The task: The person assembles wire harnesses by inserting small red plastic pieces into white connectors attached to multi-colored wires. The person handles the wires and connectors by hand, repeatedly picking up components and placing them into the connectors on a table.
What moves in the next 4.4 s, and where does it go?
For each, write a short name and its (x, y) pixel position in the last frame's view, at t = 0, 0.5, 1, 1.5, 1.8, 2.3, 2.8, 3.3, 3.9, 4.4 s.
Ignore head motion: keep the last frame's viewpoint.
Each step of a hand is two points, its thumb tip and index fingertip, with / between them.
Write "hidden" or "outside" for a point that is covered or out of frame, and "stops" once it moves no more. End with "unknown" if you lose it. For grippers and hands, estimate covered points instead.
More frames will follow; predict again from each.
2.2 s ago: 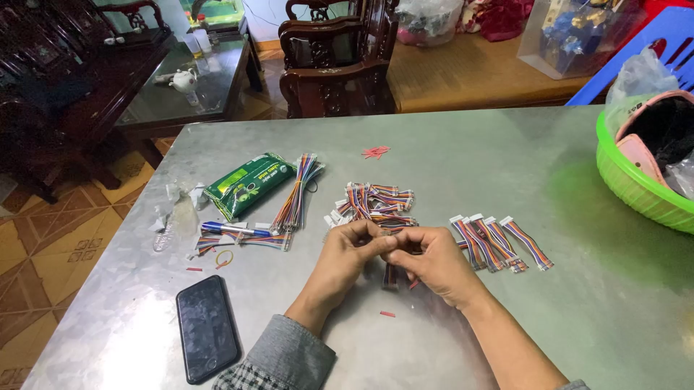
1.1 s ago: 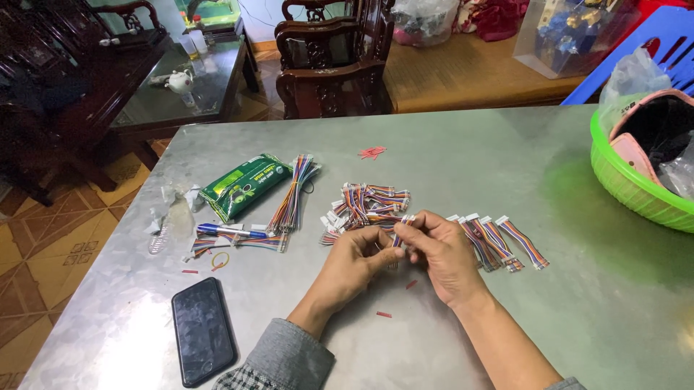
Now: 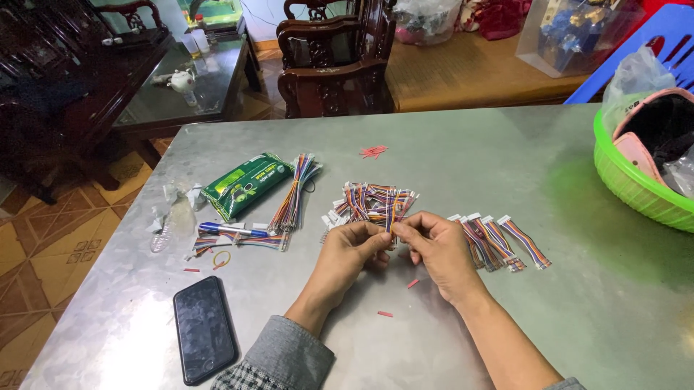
multi-colored wire harness: (394, 217) (393, 217) (420, 225) (419, 214) (416, 216) (425, 215) (408, 223) (405, 225) (399, 225) (405, 221)
left hand: (391, 236)/(389, 237) (386, 233)/(387, 233) (374, 236)/(379, 226) (385, 244)/(382, 238) (387, 233)/(388, 226) (382, 226)/(382, 216) (376, 226)/(385, 210) (380, 227)/(388, 213) (381, 230)/(386, 220) (385, 225)/(388, 223)
right hand: (394, 224)/(397, 231) (397, 223)/(401, 230) (410, 215)/(412, 216) (405, 222)/(404, 220) (399, 227)/(399, 225) (402, 219)/(406, 221) (389, 233)/(395, 235) (394, 237)/(397, 236) (390, 237)/(393, 238) (393, 232)/(398, 228)

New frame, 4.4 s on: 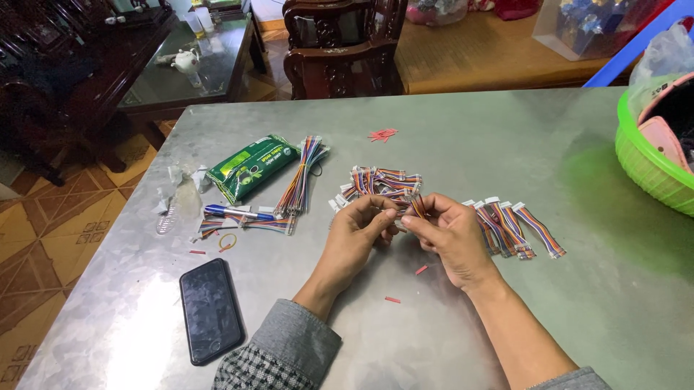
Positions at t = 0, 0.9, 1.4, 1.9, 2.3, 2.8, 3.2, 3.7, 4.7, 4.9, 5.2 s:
left hand: (395, 211)/(397, 208) (394, 224)/(399, 203) (393, 223)/(399, 202) (391, 224)/(398, 205) (397, 215)/(400, 208) (398, 226)/(403, 206) stops
right hand: (402, 218)/(408, 213) (406, 223)/(407, 218) (404, 223)/(405, 218) (395, 228)/(401, 224) (397, 225)/(401, 225) (408, 221)/(414, 218) (407, 226)/(413, 224) (404, 226)/(406, 219) (406, 227)/(414, 222) stops

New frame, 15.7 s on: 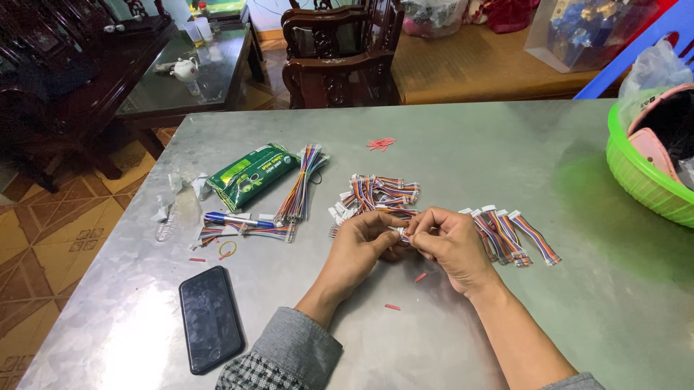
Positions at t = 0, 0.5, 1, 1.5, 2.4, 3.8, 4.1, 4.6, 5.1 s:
multi-colored wire harness: (409, 235) (437, 226) hidden hidden hidden hidden hidden hidden (459, 208)
white plastic connector: (401, 233) (419, 223) hidden hidden hidden hidden hidden hidden (453, 200)
multi-colored wire harness: hidden hidden (382, 255) (395, 246) (432, 209) (431, 225) (432, 218) stops
left hand: (399, 235)/(406, 222) (375, 214)/(378, 198) (358, 224)/(367, 206) (360, 224)/(376, 225) (390, 232)/(387, 227) (386, 239)/(392, 231) (395, 247)/(391, 238) (397, 249)/(390, 244) (392, 222)/(396, 215)
right hand: (410, 242)/(417, 241) (425, 229)/(429, 225) (426, 223)/(426, 218) (424, 224)/(421, 222) (423, 216)/(427, 212) (426, 210)/(432, 211) (427, 217)/(429, 215) (420, 220)/(422, 217) (412, 224)/(418, 220)

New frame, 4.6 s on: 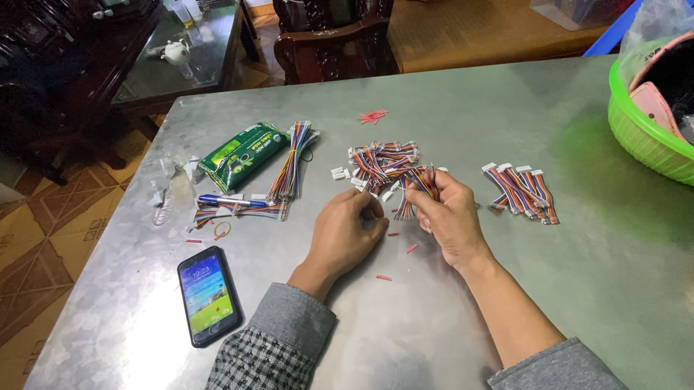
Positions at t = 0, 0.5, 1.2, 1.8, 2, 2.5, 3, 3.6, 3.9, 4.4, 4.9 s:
multi-colored wire harness: (419, 190) (419, 189) (412, 189) (413, 191) (410, 192) stops
left hand: (385, 223)/(378, 218) (379, 196)/(383, 189) (379, 196)/(381, 185) (376, 193)/(376, 185) (377, 192)/(382, 183) (380, 194)/(385, 184) (380, 194)/(386, 186) (380, 197)/(387, 189) (387, 197)/(390, 193) (386, 205)/(391, 186) (385, 206)/(390, 187)
right hand: (406, 193)/(409, 189) (398, 197)/(405, 193) (396, 196)/(401, 194) (397, 195)/(402, 191) (392, 200)/(395, 196) (393, 203)/(397, 200) stops

